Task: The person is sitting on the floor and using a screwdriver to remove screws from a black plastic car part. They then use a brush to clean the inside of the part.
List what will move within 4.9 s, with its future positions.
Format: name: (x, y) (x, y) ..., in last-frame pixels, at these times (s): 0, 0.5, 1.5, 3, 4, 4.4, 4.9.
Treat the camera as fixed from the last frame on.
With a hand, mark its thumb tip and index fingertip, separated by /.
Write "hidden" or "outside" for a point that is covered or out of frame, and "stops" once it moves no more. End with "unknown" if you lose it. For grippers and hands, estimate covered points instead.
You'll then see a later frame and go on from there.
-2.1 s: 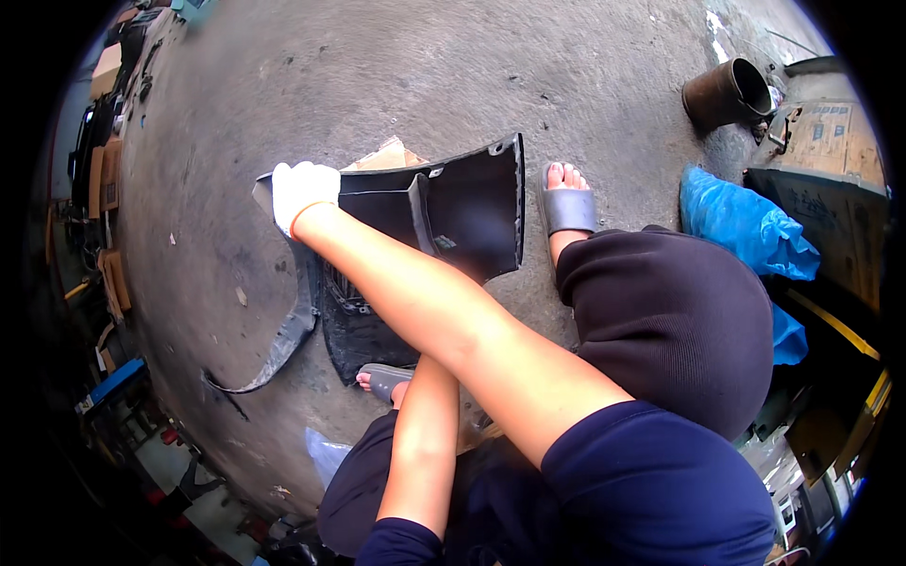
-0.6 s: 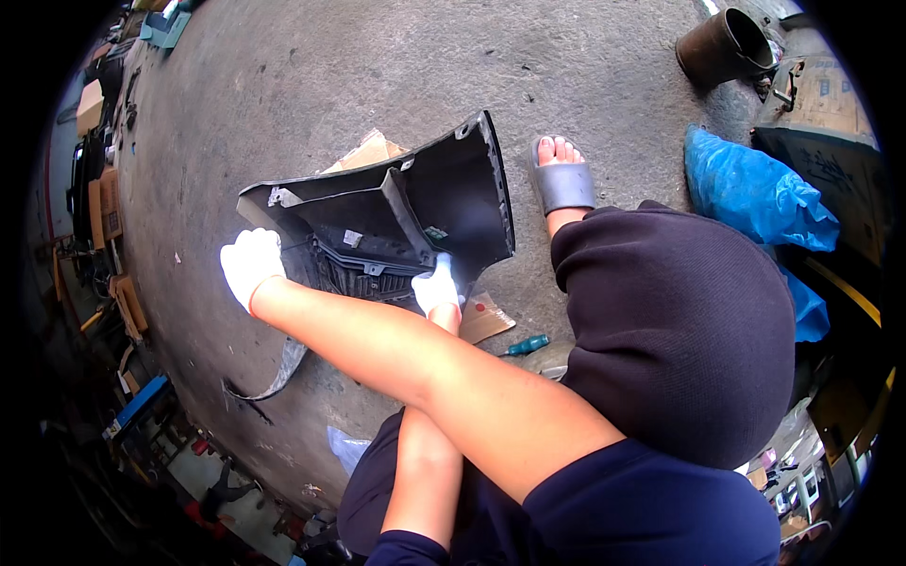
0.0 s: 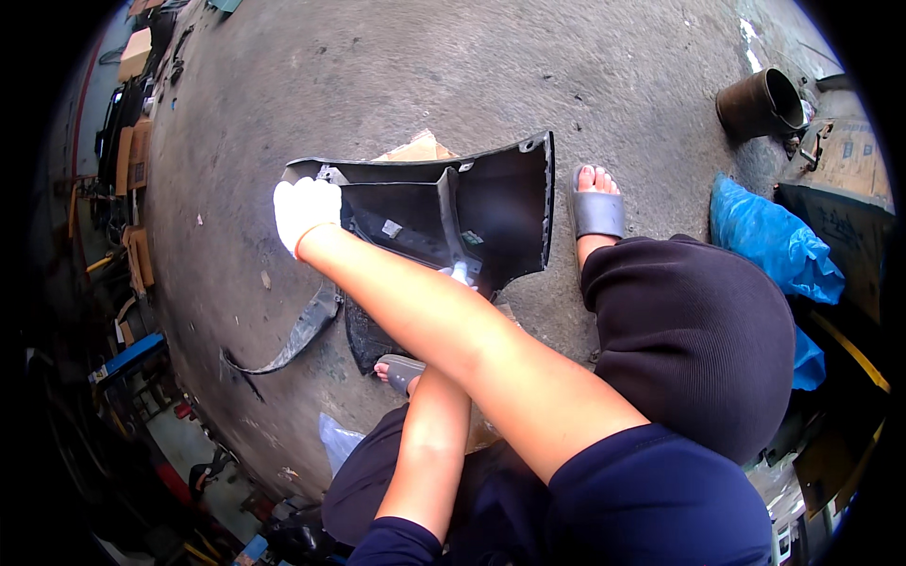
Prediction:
black plastic car bumper section: (418, 238) (421, 233) (415, 263) (425, 239) (414, 257) (412, 251) (409, 246)
small metal bracket: hidden hidden (305, 408) (311, 382) (387, 383) (390, 383) (398, 374)
left hand: (463, 263)/(460, 269) (470, 278)/(469, 278) (319, 411)/(257, 413) (325, 397)/(315, 394) (385, 406)/(388, 394) (384, 404)/(391, 391) (391, 394)/(399, 381)
right hand: (289, 200)/(293, 199) (310, 178)/(317, 171) (314, 179)/(333, 165) (315, 169)/(327, 163) (311, 181)/(308, 174) (326, 169)/(329, 166) (331, 169)/(333, 165)

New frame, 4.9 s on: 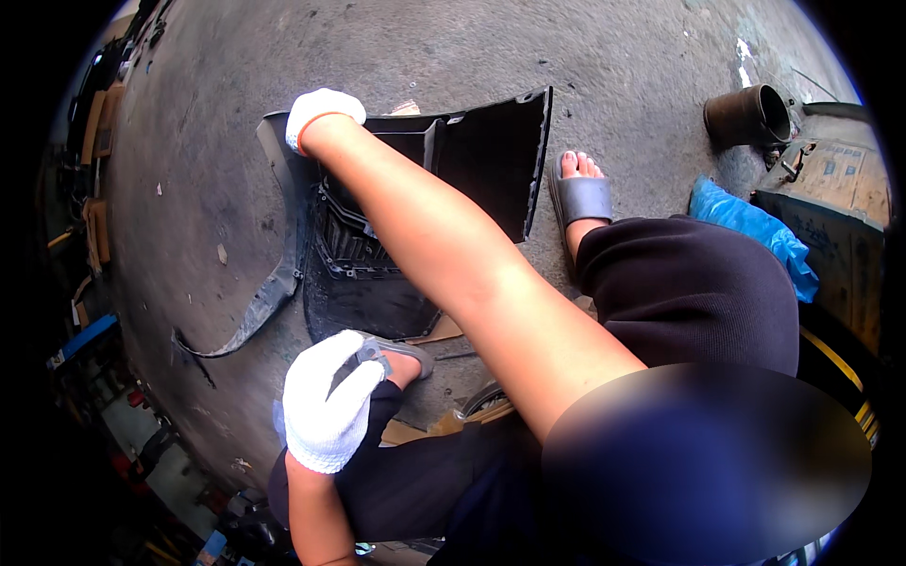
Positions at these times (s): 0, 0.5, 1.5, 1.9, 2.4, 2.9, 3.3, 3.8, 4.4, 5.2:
small metal bracket: (372, 355) (379, 355) (361, 367) (356, 372) (307, 345) (315, 347) (312, 342) (302, 359) (308, 361) (312, 358)
left hand: (363, 380)/(374, 364) (370, 380)/(382, 366) (369, 391)/(368, 371) (355, 385)/(349, 364) (300, 360)/(305, 343) (311, 363)/(313, 344) (306, 359)/(306, 340) (294, 368)/(294, 350) (302, 371)/(302, 350) (306, 365)/(310, 349)
right hand: (305, 130)/(307, 127) (306, 133)/(310, 127) (287, 129)/(292, 124) (279, 129)/(299, 123) (281, 135)/(296, 131) (301, 119)/(308, 106) (277, 111)/(291, 109) (286, 98)/(300, 108) (283, 93)/(293, 107) (271, 110)/(282, 122)

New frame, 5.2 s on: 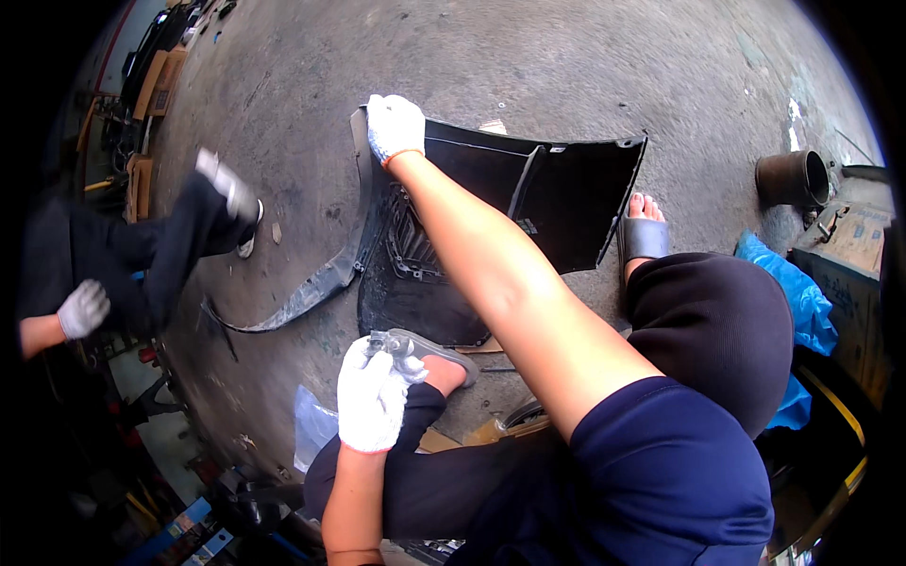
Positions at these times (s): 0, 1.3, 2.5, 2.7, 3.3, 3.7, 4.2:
small metal bracket: (389, 347) (389, 331) (522, 160) (524, 149) (529, 150) (532, 153) (541, 150)
left hand: (382, 352)/(388, 338) (383, 337)/(386, 320) (519, 162)/(517, 152) (518, 157)/(520, 150) (522, 145)/(511, 139) (508, 153)/(502, 148) (527, 151)/(512, 158)
right hand: (372, 99)/(377, 114) (347, 111)/(358, 119) (321, 200)/(334, 200) (322, 191)/(335, 192) (325, 180)/(338, 185) (320, 213)/(335, 214) (324, 234)/(337, 230)

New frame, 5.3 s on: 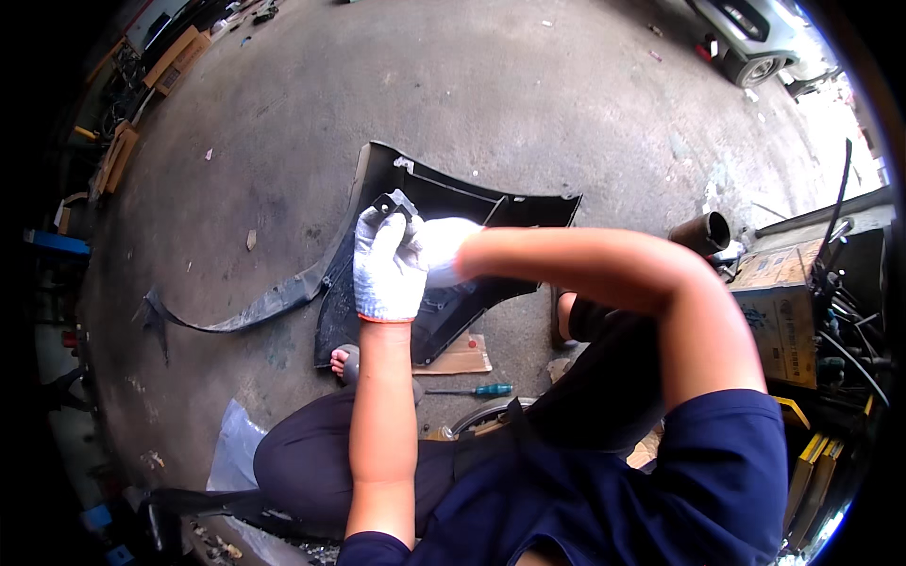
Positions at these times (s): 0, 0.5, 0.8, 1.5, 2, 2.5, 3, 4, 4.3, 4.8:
small metal bracket: (395, 207) (496, 221) (517, 226) (513, 217) stops
left hand: (396, 219)/(390, 204) (500, 225)/(494, 223) (521, 228)/(514, 231) (514, 218)/(515, 226) (510, 218)/(512, 229) (515, 216)/(515, 221) (512, 223)/(510, 222) stops
right hand: (412, 260)/(407, 260) (548, 180)/(552, 182) (562, 208)/(569, 206) (560, 215)/(571, 218) stops

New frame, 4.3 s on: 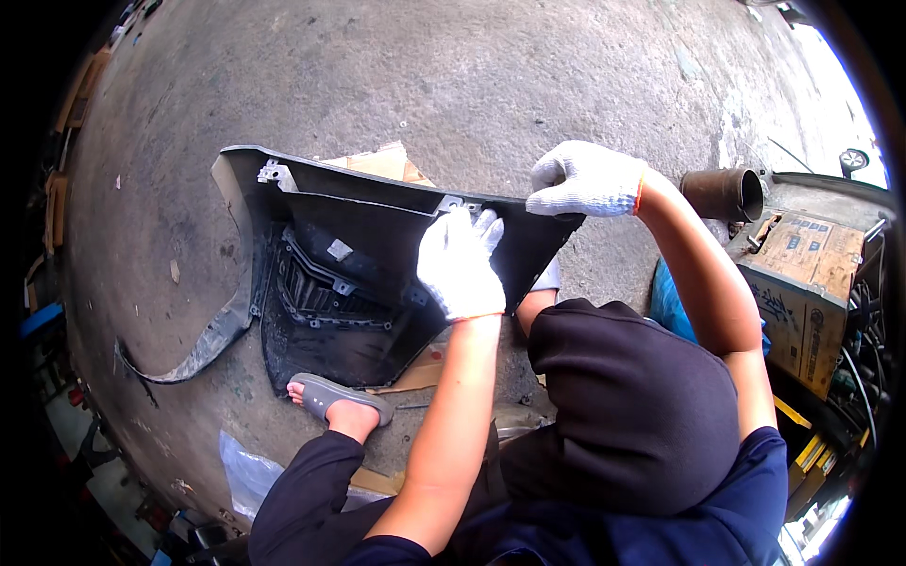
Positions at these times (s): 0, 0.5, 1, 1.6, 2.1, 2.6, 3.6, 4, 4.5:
small metal bracket: (457, 205) (458, 201) (465, 196) (472, 180) (471, 189) (487, 204) (467, 187) (465, 193) (462, 196)
left hand: (450, 219)/(449, 209) (457, 213)/(456, 208) (464, 208)/(466, 205) (479, 192)/(461, 197) (485, 198)/(463, 196) (489, 228)/(475, 225) (470, 201)/(471, 194) (459, 207)/(470, 199) (450, 214)/(461, 199)
right hand: (534, 208)/(553, 206) (536, 204)/(557, 201) (541, 197)/(559, 195) (560, 179)/(568, 176) (558, 187)/(568, 188) (559, 188)/(572, 191) (551, 186)/(566, 189) (551, 196)/(564, 195) (545, 200)/(562, 198)

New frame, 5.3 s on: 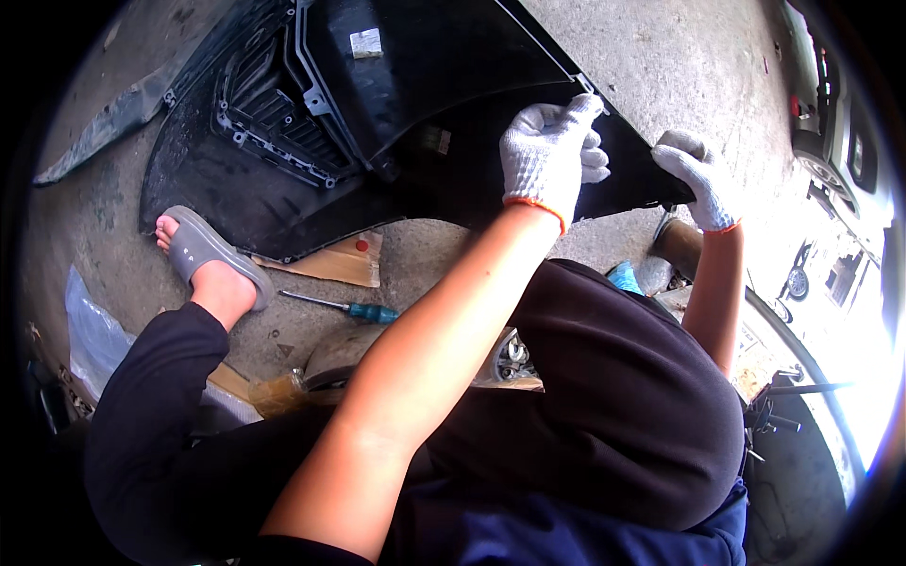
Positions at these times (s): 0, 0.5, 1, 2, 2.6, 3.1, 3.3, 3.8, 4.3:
black plastic car bumper section: (389, 102) (413, 89) (425, 84) (428, 87) (425, 89) (424, 91) (419, 90) (522, 100) (522, 100)
small metal bracket: (590, 89) (558, 90) (520, 83) (505, 82) (516, 80) (522, 87) (535, 97) (617, 175) (719, 172)
small dark-handled screwdriver: (662, 219) (663, 217) (670, 235) hidden hidden (661, 235) (660, 238) (756, 219) (700, 220)
left hand: (592, 95)/(576, 117) (555, 95)/(559, 111) (497, 102)/(519, 93) (488, 97)/(509, 88) (497, 89)/(516, 85) (505, 97)/(515, 89) (526, 107)/(522, 98) (614, 200)/(602, 165) (649, 212)/(633, 148)
right hand: (657, 153)/(656, 162) (642, 144)/(633, 148) (635, 142)/(627, 152) (637, 141)/(624, 148) (629, 139)/(621, 149) (634, 136)/(620, 152) (633, 135)/(618, 156) (673, 199)/(687, 170) (722, 182)/(713, 172)

